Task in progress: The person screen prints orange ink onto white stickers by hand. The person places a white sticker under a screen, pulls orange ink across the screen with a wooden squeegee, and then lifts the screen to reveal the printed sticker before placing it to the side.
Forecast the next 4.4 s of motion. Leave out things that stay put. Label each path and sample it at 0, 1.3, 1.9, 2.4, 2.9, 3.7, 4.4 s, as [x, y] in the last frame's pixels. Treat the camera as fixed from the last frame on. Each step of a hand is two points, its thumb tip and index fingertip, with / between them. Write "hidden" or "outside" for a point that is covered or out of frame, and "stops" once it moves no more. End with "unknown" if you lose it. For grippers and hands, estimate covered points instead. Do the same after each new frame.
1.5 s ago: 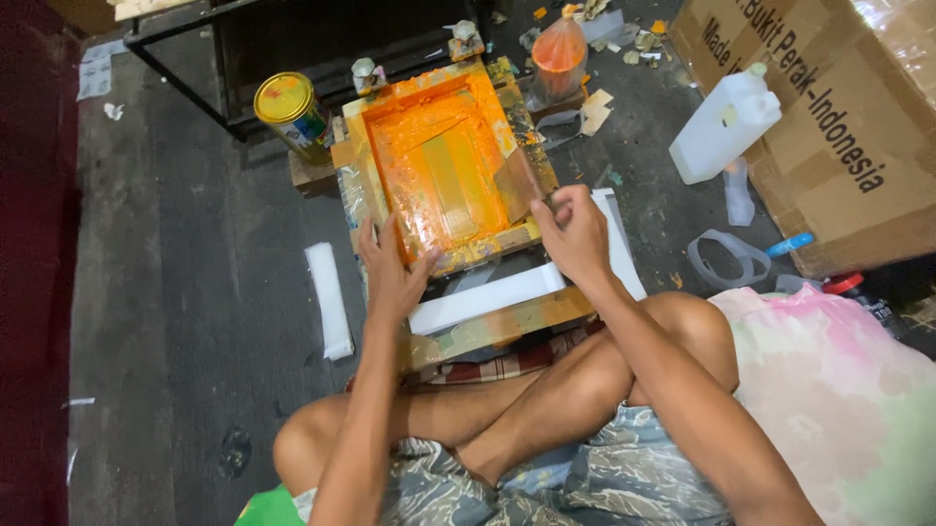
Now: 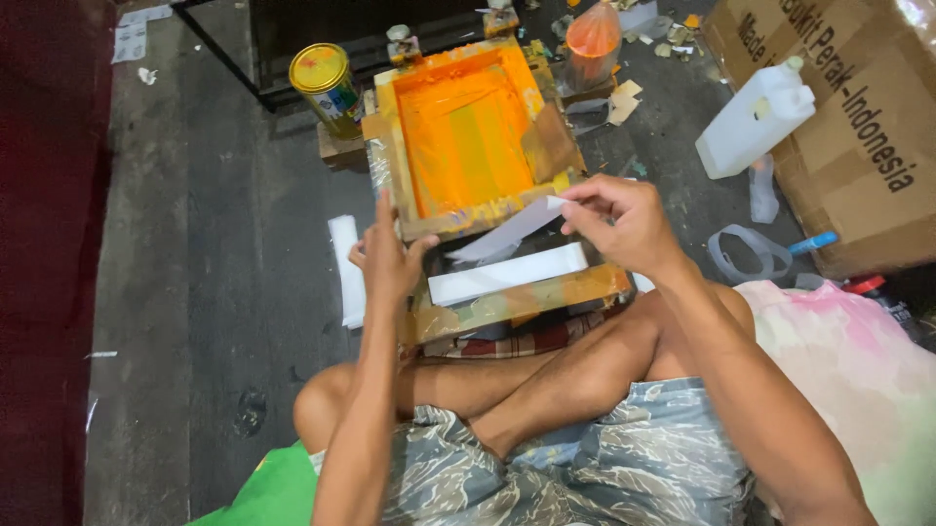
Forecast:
translucent white sticker strip: [509, 231] [344, 264] [347, 271] [350, 273] [353, 273] hidden hidden
stack of white sticker strips: [507, 275] [507, 275] [507, 275] [507, 275] [507, 275] [507, 275] [533, 275]
left hand: [439, 241]/[385, 192] [338, 303]/[342, 306] [337, 311]/[339, 326] [345, 272]/[346, 276] [347, 275]/[350, 277] [499, 273]/[502, 266] [519, 273]/[516, 274]
right hand: [563, 210]/[561, 200] [344, 308]/[344, 301] [360, 305]/[360, 295] [363, 286]/[369, 264] [365, 284]/[369, 266] [571, 242]/[555, 217] [582, 259]/[584, 235]

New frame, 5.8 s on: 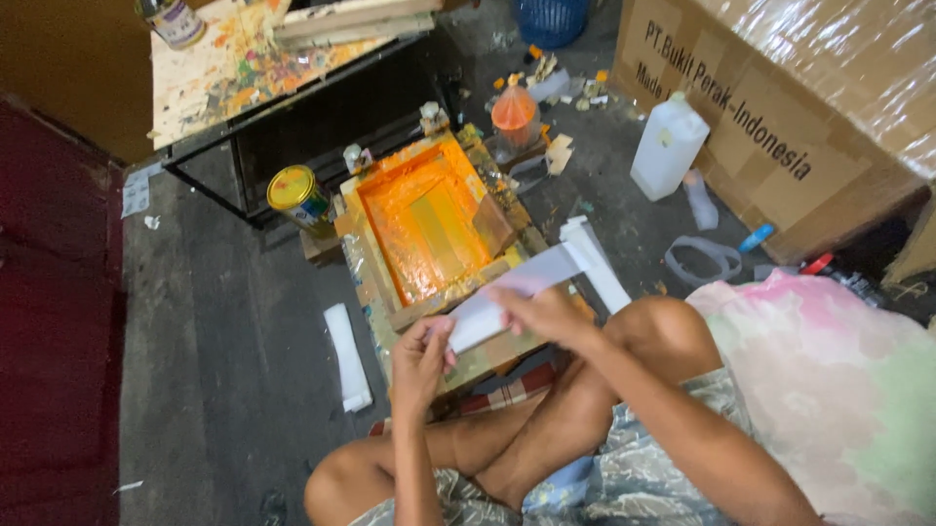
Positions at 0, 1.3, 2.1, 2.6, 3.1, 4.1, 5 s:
translucent white sticker strip: [512, 285] [521, 274] [495, 295] [465, 265] [475, 309] [484, 307] [494, 292]
left hand: [448, 322]/[456, 322] [469, 291]/[479, 276] [487, 282]/[495, 270] [436, 327]/[402, 272] [446, 305]/[451, 289] [420, 331]/[426, 314] [402, 322]/[394, 307]
right hand: [491, 295]/[488, 302] [504, 287]/[512, 315] [557, 254]/[553, 269] [539, 279]/[532, 259] [534, 291]/[533, 254] [526, 282]/[520, 276] [547, 260]/[537, 245]

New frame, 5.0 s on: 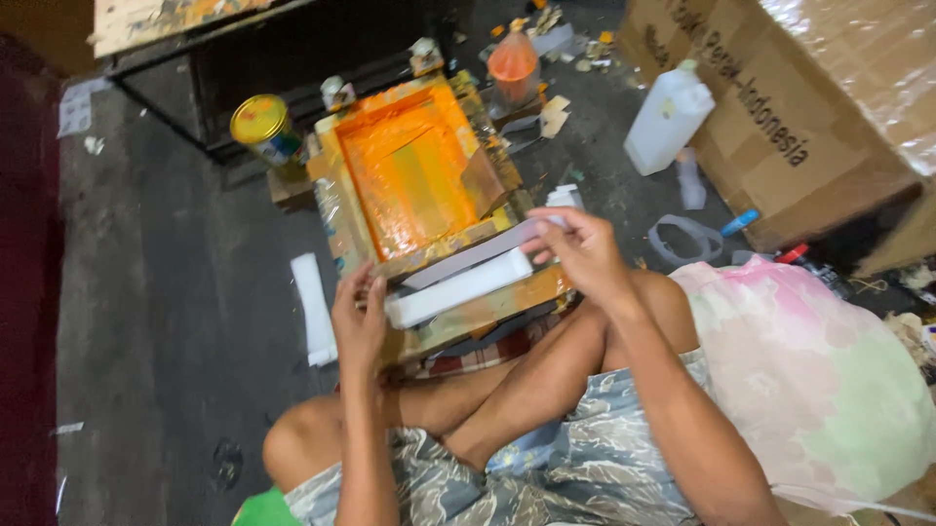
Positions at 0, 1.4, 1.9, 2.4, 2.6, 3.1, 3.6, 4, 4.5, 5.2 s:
wooden screen frame with orange ink: [417, 172] [391, 129] [393, 131] [392, 131] [393, 131] [392, 132] [392, 133] [399, 145] [414, 177] [413, 178]
translucent white sticker strip: [480, 254] [426, 213] [426, 219] [424, 220] [425, 220] [425, 221] [425, 223] [428, 235] hidden hidden
left hand: [377, 278]/[369, 262] [303, 189]/[303, 201] [302, 188]/[303, 201] [301, 190]/[301, 201] [301, 190]/[301, 202] [301, 191]/[302, 203] [302, 193]/[301, 205] [317, 220]/[317, 224] [377, 285]/[362, 279] [423, 326]/[409, 289]
right hand: [540, 224]/[531, 208] [447, 275]/[447, 264] [451, 284]/[449, 271] [449, 286]/[447, 272] [450, 284]/[449, 271] [449, 285]/[449, 274] [448, 283]/[447, 274] [455, 276]/[451, 273] [464, 275]/[458, 273] [504, 290]/[482, 264]

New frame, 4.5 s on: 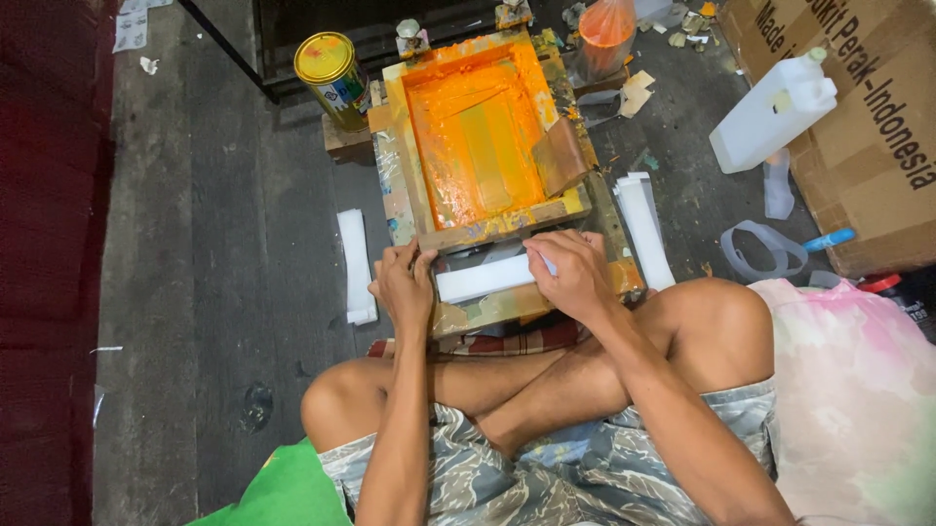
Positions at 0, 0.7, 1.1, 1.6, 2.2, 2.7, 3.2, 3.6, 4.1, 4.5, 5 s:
wooden squeegee: [560, 155] [560, 155] [560, 155] [560, 155] [560, 155] [560, 155] [559, 155] [535, 135] [474, 123] [489, 185] [496, 179]
stack of white sticker strips: [500, 275] [512, 272] [519, 289] [522, 298] stops
left hand: [432, 251]/[416, 242] [475, 301]/[465, 260] [477, 315]/[474, 276] [479, 328]/[480, 293] [476, 329]/[477, 291] [480, 330]/[476, 290] [446, 206]/[439, 193] [443, 163]/[433, 149] [438, 160]/[434, 144] [433, 172]/[434, 151] [468, 207]/[463, 186]
right hand: [529, 254]/[522, 251] [567, 275]/[546, 244] [573, 293]/[557, 270] [574, 304]/[562, 282] [582, 302]/[565, 278] [579, 307]/[566, 274] [561, 182]/[585, 163] [536, 161]/[553, 154] [489, 127]/[478, 114] [504, 191]/[496, 178] [516, 189]/[513, 162]

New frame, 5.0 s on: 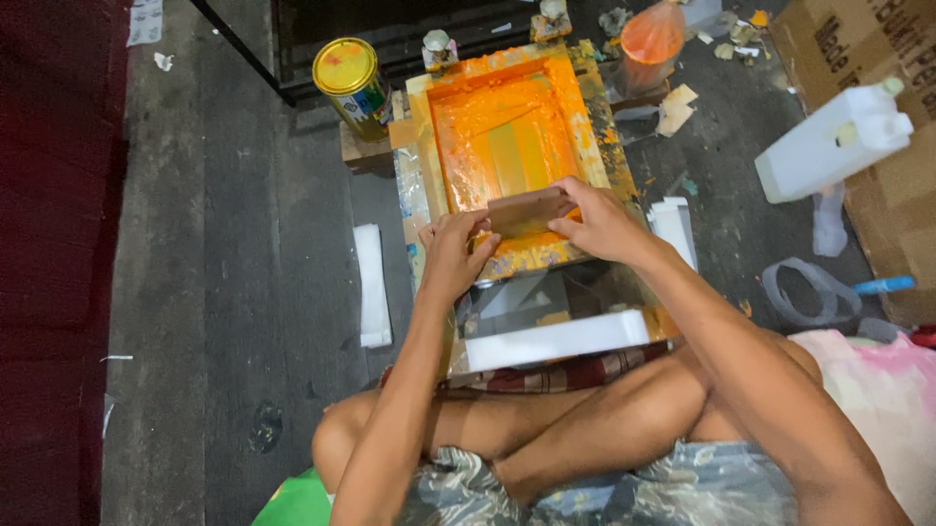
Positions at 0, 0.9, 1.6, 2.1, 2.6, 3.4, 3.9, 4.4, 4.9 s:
wooden squeegee: [526, 212] [519, 213] [512, 189] [502, 155] [522, 231] [505, 155] [517, 209] [517, 217] [506, 152]
left hand: [495, 240]/[491, 216] [487, 227]/[486, 216] [491, 222]/[468, 175] [470, 168]/[474, 156] [488, 251]/[490, 219] [476, 172]/[475, 148] [481, 225]/[486, 204] [492, 245]/[482, 199] [478, 179]/[474, 145]
right hand: [548, 224]/[546, 193] [552, 212]/[542, 200] [541, 209]/[541, 154] [530, 156]/[527, 143] [559, 236]/[550, 224] [533, 167]/[531, 140] [553, 211]/[543, 198] [547, 230]/[537, 183] [534, 164]/[533, 132]

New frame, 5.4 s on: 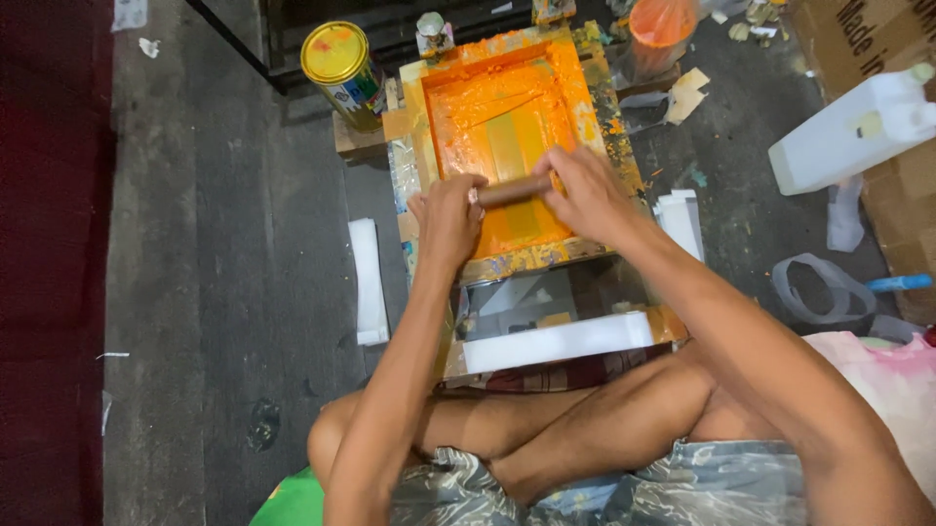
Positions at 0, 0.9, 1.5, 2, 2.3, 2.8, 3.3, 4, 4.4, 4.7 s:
wooden squeegee: [512, 191] [510, 159] [519, 206] [522, 211] [507, 150] [519, 207] [589, 167] [591, 174] [509, 151] [506, 163]
left hand: [476, 206]/[485, 183] [481, 188]/[472, 148] [483, 224]/[490, 208] [494, 237]/[487, 198] [474, 176]/[472, 162] [482, 226]/[487, 207] [500, 240]/[468, 211] [499, 241]/[467, 212] [478, 170]/[466, 134] [477, 174]/[485, 156]
right hand: [549, 193]/[545, 183] [539, 174]/[536, 132] [560, 208]/[548, 194] [552, 224]/[546, 183] [537, 161]/[537, 132] [555, 213]/[547, 196] [583, 193]/[601, 190] [590, 201]/[605, 206] [531, 155]/[520, 142] [528, 165]/[516, 150]

